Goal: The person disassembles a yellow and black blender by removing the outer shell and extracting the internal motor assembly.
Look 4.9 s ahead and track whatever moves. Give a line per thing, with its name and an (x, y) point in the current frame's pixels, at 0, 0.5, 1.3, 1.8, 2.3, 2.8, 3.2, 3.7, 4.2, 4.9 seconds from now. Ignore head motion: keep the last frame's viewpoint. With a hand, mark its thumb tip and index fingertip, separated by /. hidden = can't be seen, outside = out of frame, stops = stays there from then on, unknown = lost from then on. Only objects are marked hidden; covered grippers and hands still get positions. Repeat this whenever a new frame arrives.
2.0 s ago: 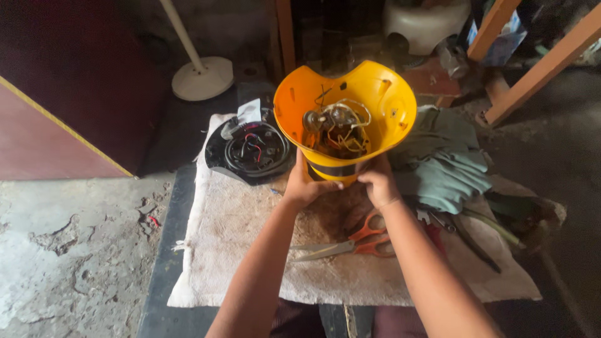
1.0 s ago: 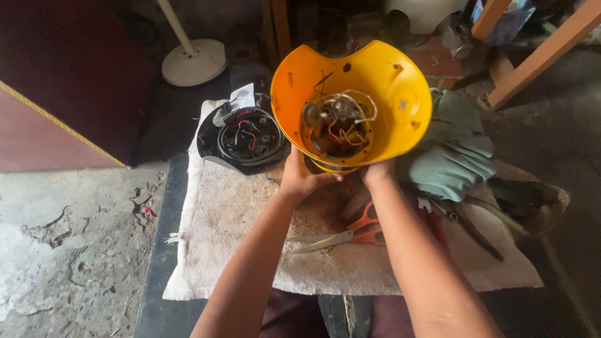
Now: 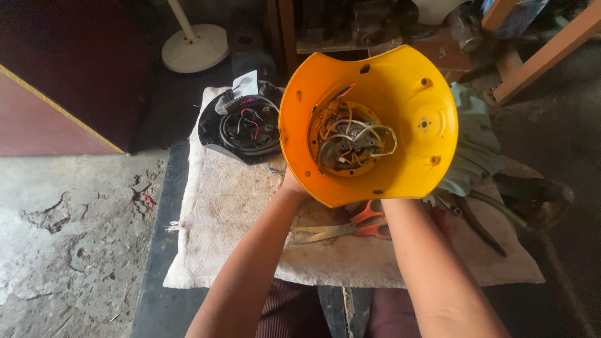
yellow and black blender shell: (367, 126) (366, 125) (353, 93) (352, 96) (353, 94) (351, 93) (350, 94) (347, 93) (350, 88) (354, 90)
motor assembly with wires: (351, 141) (351, 141) (345, 103) stops
green cloth: (470, 146) (470, 146) (470, 146) (470, 146) (437, 156) (396, 173) (394, 175) (389, 173) (394, 175) (400, 175)
left hand: (337, 172)/(329, 140) (335, 169)/(325, 137) (346, 171)/(310, 119) (344, 167)/(309, 117) (341, 165)/(310, 116) (342, 162)/(314, 117) stops

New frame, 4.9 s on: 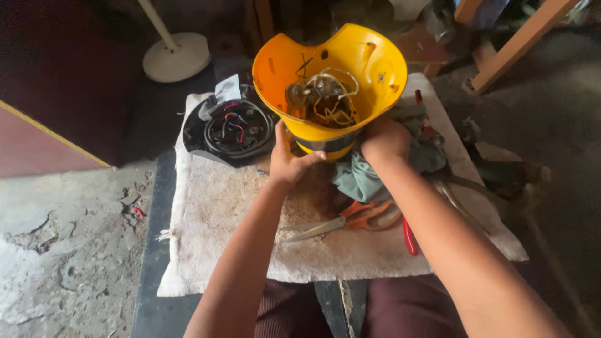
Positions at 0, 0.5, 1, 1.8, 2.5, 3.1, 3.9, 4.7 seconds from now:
motor assembly with wires: (322, 100) (322, 99) (320, 101) (319, 103) (336, 101) (322, 103) stops
green cloth: (380, 164) (382, 140) (368, 168) (389, 161) (389, 161) (389, 161) (374, 174) (418, 156)
left hand: (325, 155)/(290, 116) (325, 157)/(291, 117) (325, 160)/(290, 119) (324, 161)/(290, 120) (312, 154)/(304, 135) (324, 158)/(287, 119) stops
right hand: (365, 133)/(366, 132) (423, 71)/(403, 72) (392, 97)/(402, 98) (357, 56)/(359, 35) (249, 114)/(264, 94) (366, 47)/(386, 18) (370, 147)/(376, 118) (407, 148)/(420, 111)

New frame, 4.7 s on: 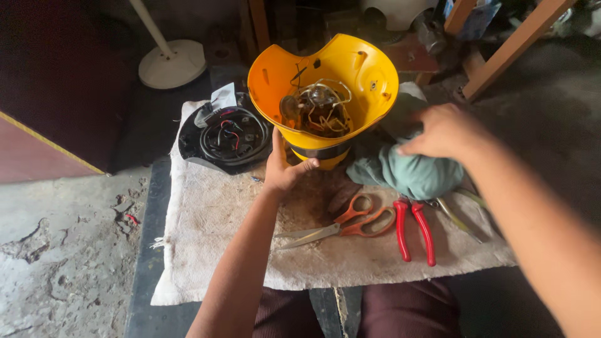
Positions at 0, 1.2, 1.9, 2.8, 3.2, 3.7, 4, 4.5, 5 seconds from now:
yellow and black blender shell: (322, 97) (341, 123) (335, 127) (324, 128) (327, 129) (330, 102) (329, 93) stops
motor assembly with wires: (317, 109) (329, 136) (324, 141) (321, 144) (321, 144) (321, 130) (318, 108) (320, 104) (326, 98)
green cloth: (411, 160) (391, 156) stops
left hand: (318, 164)/(283, 120) (319, 175)/(313, 142) (313, 163)/(307, 138) (314, 169)/(312, 147) (313, 170)/(313, 150) (323, 178)/(316, 154) (320, 168)/(287, 119) (320, 168)/(284, 118) (318, 168)/(277, 116)
right hand: (402, 152)/(414, 117) (382, 125)/(367, 115) (384, 131)/(365, 121) (397, 69)/(353, 75) (392, 84)/(381, 82) (395, 63)/(388, 61) (392, 59)/(387, 57) (385, 46)/(383, 45) (381, 46)/(384, 46)

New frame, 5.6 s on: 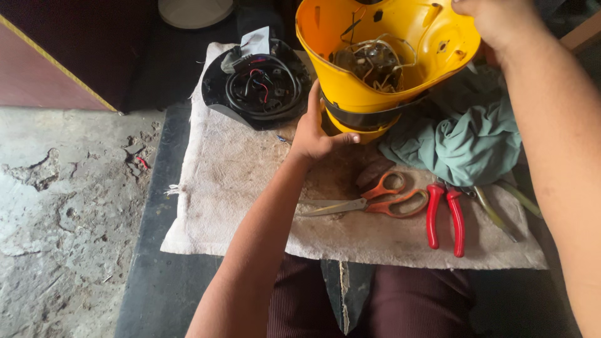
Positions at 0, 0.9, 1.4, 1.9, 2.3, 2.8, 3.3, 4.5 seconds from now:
yellow and black blender shell: (383, 58) (387, 60) (385, 58) (381, 61) (377, 56) (381, 58) (379, 76) (389, 99)
motor assembly with wires: (366, 67) (370, 70) (369, 68) (368, 72) (366, 70) (366, 71) (363, 103) (370, 115)
left hand: (358, 141)/(320, 76) (358, 140)/(326, 78) (356, 133)/(324, 79) (356, 139)/(324, 78) (357, 135)/(327, 78) (361, 139)/(326, 77) (355, 155)/(356, 129) (348, 147)/(351, 125)
right hand: (457, 5)/(458, 7) (464, 26)/(453, 9) (463, 23)/(455, 4) (471, 34)/(450, 26) (453, 28)/(445, 21) (417, 88)/(397, 77) (425, 81)/(400, 63) (462, 99)/(458, 79)

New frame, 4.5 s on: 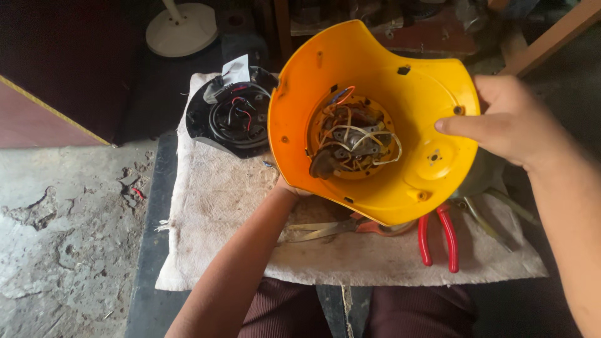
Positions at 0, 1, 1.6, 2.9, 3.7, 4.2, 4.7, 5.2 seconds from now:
yellow and black blender shell: (371, 124) (371, 134) (370, 133) (370, 83) (363, 91) (362, 87) (363, 86) (370, 60)
motor assembly with wires: (353, 141) (355, 147) (355, 142) (352, 106) (351, 122) (359, 121) (376, 151) (376, 151)
small yellow blender cap: hidden hidden hidden (346, 171) (349, 182) (355, 180) (374, 212) (374, 212)
left hand: (335, 171)/(337, 148) (333, 172)/(334, 149) (333, 174)/(334, 150) (338, 162)/(299, 101) (339, 169)/(305, 108) (335, 163)/(309, 108) (339, 161)/(314, 86) (349, 145)/(308, 54)
right hand: (442, 126)/(437, 105) (444, 121)/(438, 99) (442, 120)/(434, 102) (430, 78)/(418, 52) (435, 61)/(417, 20) (436, 65)/(426, 23) (436, 97)/(412, 90) (463, 68)/(435, 54)

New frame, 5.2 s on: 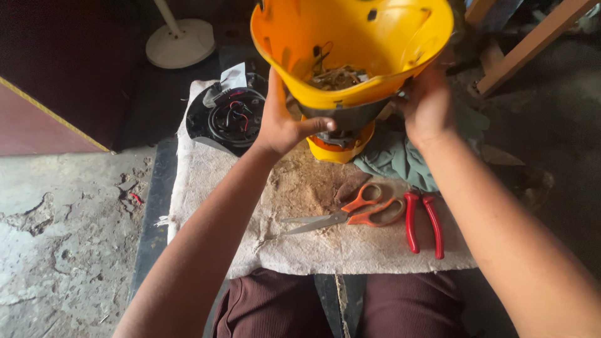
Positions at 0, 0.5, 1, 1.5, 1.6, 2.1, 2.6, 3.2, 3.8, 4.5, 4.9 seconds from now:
yellow and black blender shell: (350, 56) (381, 33) (253, 32) (204, 117) (213, 137) (235, 163) (250, 191) (267, 181) (268, 184) (275, 201) (275, 201)
motor assembly with wires: (338, 86) (338, 86) (338, 86) (338, 86) (338, 86) (338, 86) (338, 86) (341, 99) (368, 78) (304, 94) (242, 113)
left hand: (334, 128)/(296, 52) (361, 88)/outside (220, 68)/(122, 15) (223, 195)/(103, 135) (210, 182)/(107, 127) (192, 185)/(173, 139) (218, 176)/(211, 166) (237, 190)/(212, 127) (261, 225)/(208, 143) (282, 218)/(186, 93) (301, 176)/(199, 113)
right hand: (431, 61)/(408, 51) (481, 18)/(446, 3) (363, 78)/outside (277, 160)/(285, 109) (277, 170)/(288, 123) (353, 158)/(364, 131) (344, 163)/(374, 102) (321, 134)/(370, 70) (343, 110)/(373, 74) (295, 145)/(304, 82) (244, 173)/(258, 101)

